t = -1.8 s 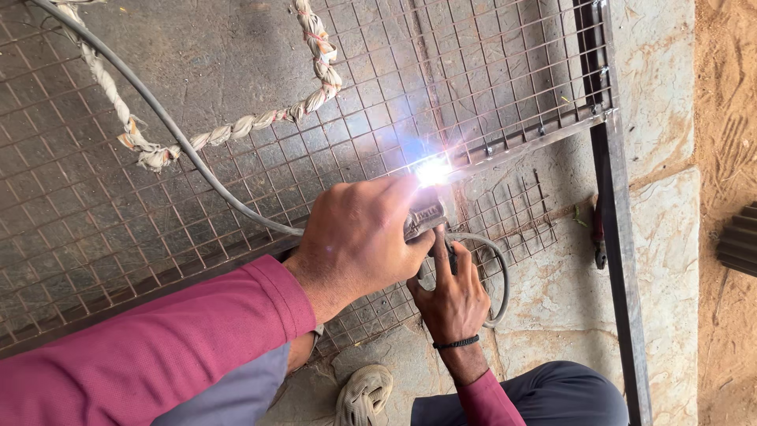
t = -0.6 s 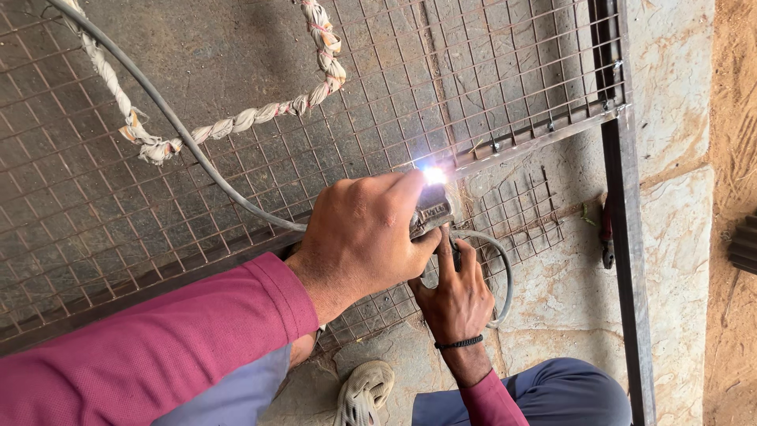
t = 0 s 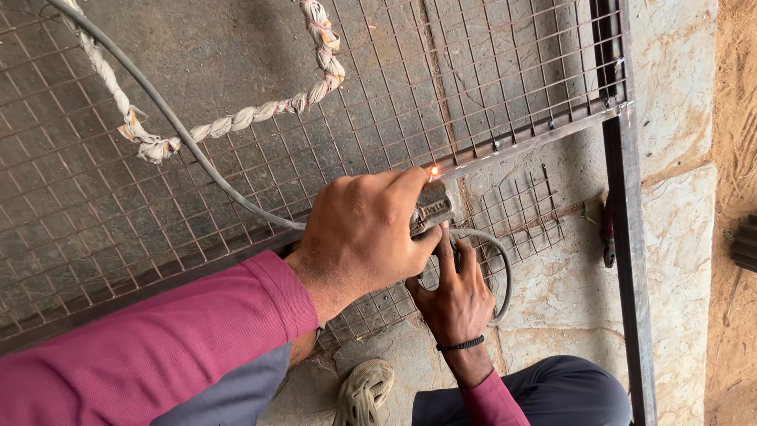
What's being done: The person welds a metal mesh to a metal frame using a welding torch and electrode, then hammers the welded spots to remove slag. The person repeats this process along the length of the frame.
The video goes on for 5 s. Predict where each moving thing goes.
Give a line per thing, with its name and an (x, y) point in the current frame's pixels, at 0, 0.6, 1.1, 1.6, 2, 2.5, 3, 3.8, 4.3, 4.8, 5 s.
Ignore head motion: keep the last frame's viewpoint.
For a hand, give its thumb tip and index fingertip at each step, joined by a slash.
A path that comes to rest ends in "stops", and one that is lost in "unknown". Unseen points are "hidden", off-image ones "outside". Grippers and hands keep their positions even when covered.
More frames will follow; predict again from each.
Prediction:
small sledge hammer with wooden handle: (431, 209) (376, 167) (336, 193) (359, 210) (278, 186) (183, 209) (261, 239) (284, 283) (296, 286) stops
black welding electrode holder with grey cable: (450, 253) (450, 253) (421, 262) (392, 265) (418, 223) (410, 241) (400, 286) (362, 256) (397, 263) (366, 260) (367, 257)
left hand: (442, 228)/(423, 189) (383, 181)/(372, 169) (347, 216)/(322, 194) (362, 228)/(334, 215) (286, 203)/(278, 181) (146, 238)/(153, 213) (271, 256)/(256, 227) (292, 316)/(288, 259) (298, 312)/(298, 262) (304, 321)/(294, 264) (304, 322)/(294, 262)
right hand: (410, 275)/(445, 224) (418, 281)/(473, 230) (398, 297)/(440, 241) (376, 297)/(406, 241) (376, 228)/(438, 182) (362, 260)/(439, 205) (362, 309)/(422, 261) (343, 295)/(366, 239) (370, 274)/(409, 240) (351, 300)/(367, 247) (353, 301)/(369, 246)

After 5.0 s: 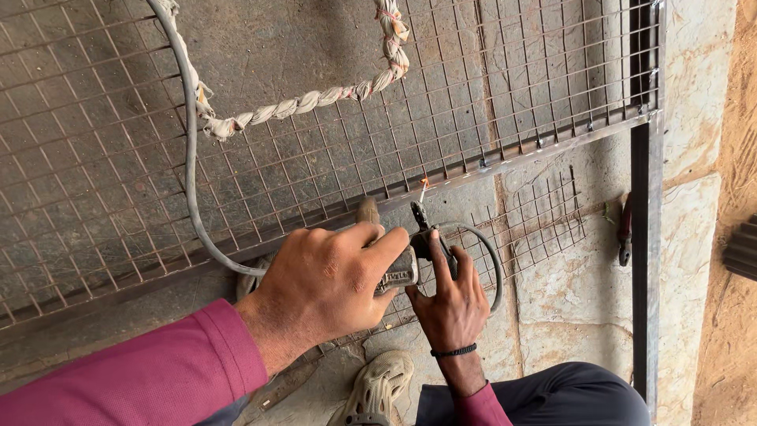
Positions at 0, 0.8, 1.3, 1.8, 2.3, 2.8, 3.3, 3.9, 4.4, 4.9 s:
small sledge hammer with wooden handle: (393, 265) (400, 266) (397, 265) (399, 263) (397, 264) (399, 261) (400, 261) (402, 260) (403, 258) (404, 250)
left hand: (397, 298)/(395, 240) (402, 293)/(399, 240) (400, 292)/(402, 230) (401, 291)/(400, 236) (400, 292)/(397, 234) (402, 288)/(398, 233) (402, 287)/(399, 230) (403, 286)/(401, 231) (406, 283)/(405, 231) (405, 275)/(399, 226)

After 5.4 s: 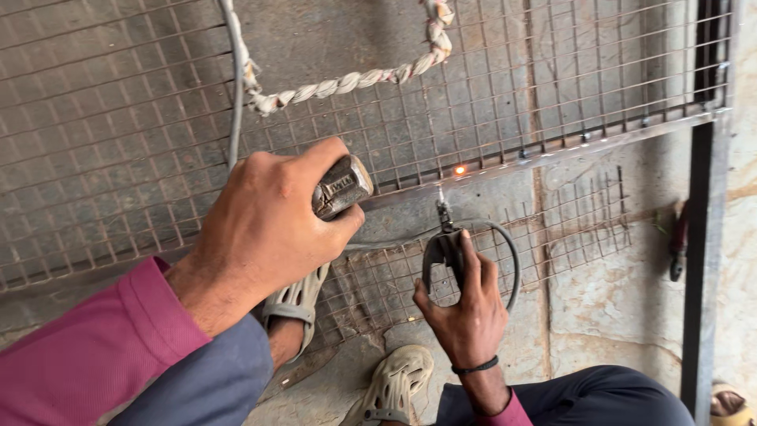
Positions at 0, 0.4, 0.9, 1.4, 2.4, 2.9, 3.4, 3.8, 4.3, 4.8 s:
small sledge hammer with wooden handle: (342, 188) (330, 220) (331, 255) (334, 260) (346, 253) (348, 252) (348, 249) (350, 249) (353, 248) hidden
black welding electrode holder with grey cable: (448, 251) (412, 261) (405, 254) (441, 260) (446, 251) (440, 251) stops
left hand: (355, 208)/(341, 175) (348, 231)/(328, 214) (344, 273)/(339, 224) (347, 280)/(346, 216) (355, 276)/(347, 217) (359, 272)/(351, 219) (359, 273)/(345, 225) (361, 270)/(347, 228) (364, 268)/(347, 230) (363, 264)/(357, 214)
right hand: (419, 284)/(468, 232) (394, 294)/(425, 240) (392, 288)/(412, 237) (419, 276)/(457, 230) (438, 268)/(458, 232) (428, 266)/(449, 228) (430, 264)/(450, 227) (429, 263)/(449, 226) stops

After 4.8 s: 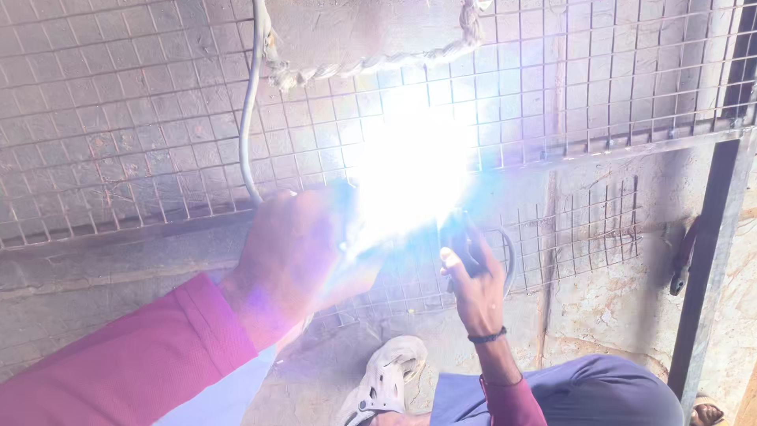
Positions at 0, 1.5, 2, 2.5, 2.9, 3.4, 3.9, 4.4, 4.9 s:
small sledge hammer with wooden handle: hidden (311, 241) (417, 214) (259, 121) (269, 143) (267, 125) (240, 101) (249, 120) (279, 127)
black welding electrode holder with grey cable: (455, 239) (486, 270) (476, 292) (421, 377) outside (558, 356) (481, 186) (451, 219) (395, 241)
left hand: (387, 245)/(385, 193) (326, 251)/(309, 232) (391, 210)/(394, 196) (260, 135)/(253, 110) (269, 149)/(263, 124) (266, 138)/(269, 106) (256, 126)/(235, 100) (257, 135)/(243, 116) (285, 139)/(273, 120)
right hand: (445, 253)/(465, 213) (520, 269)/(503, 240) (513, 296)/(504, 260) (469, 424)/(437, 346) outside (450, 376)/(530, 346) (425, 206)/(515, 171) (400, 228)/(483, 202) (361, 246)/(424, 229)

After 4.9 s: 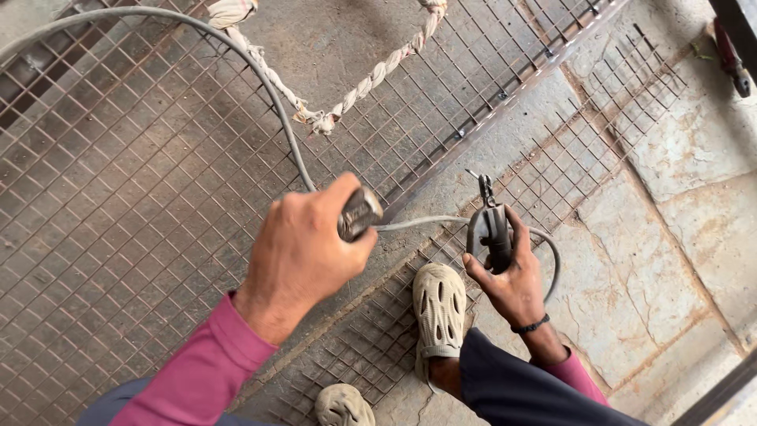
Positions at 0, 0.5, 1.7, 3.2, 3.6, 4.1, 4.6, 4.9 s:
small sledge hammer with wooden handle: (360, 214) (395, 203) (421, 247) (477, 196) (510, 202) (415, 225) (449, 203) (419, 230)
black welding electrode holder with grey cable: (492, 233) (514, 240) (504, 219) stops
left hand: (369, 219)/(353, 212) (405, 208)/(386, 197) (418, 227)/(419, 232) (353, 229)/(323, 190) (345, 227)/(323, 192) (345, 228)/(325, 194) (341, 226)/(324, 192) (339, 225)/(324, 191)
right hand: (468, 256)/(510, 207) (484, 261)/(528, 214) (435, 281)/(441, 249) (473, 229)/(466, 230) (490, 223)/(477, 248) (427, 246)/(433, 261) (455, 226)/(459, 249) (437, 252)/(446, 258)

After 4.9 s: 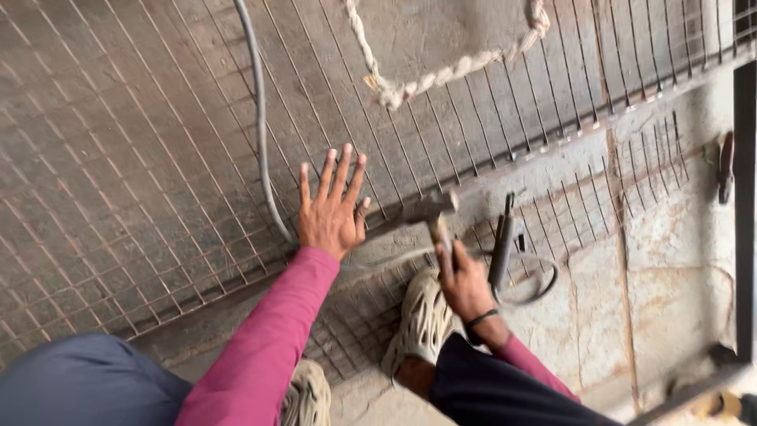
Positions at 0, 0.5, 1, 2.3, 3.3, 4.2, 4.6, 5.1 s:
small sledge hammer with wooden handle: (438, 225) (451, 224) (517, 204) (536, 192) (426, 230) (479, 167) (504, 164) (518, 160)
black welding electrode holder with grey cable: (504, 246) (504, 246) (504, 246) (504, 246) (504, 246) (502, 224) (513, 227) (538, 246)
left hand: (367, 195)/(363, 156) (366, 191)/(361, 150) (362, 192)/(358, 153) (351, 188)/(351, 149) (354, 182)/(350, 139) (490, 182)/(480, 153) (512, 180)/(513, 152) (522, 166)/(511, 149)
right hand: (451, 251)/(454, 259) (461, 246)/(455, 245) (492, 240)/(485, 237) (521, 227)/(516, 237) (425, 264)/(431, 261) (486, 245)/(510, 237) (504, 248)/(518, 247) (530, 254)/(541, 249)

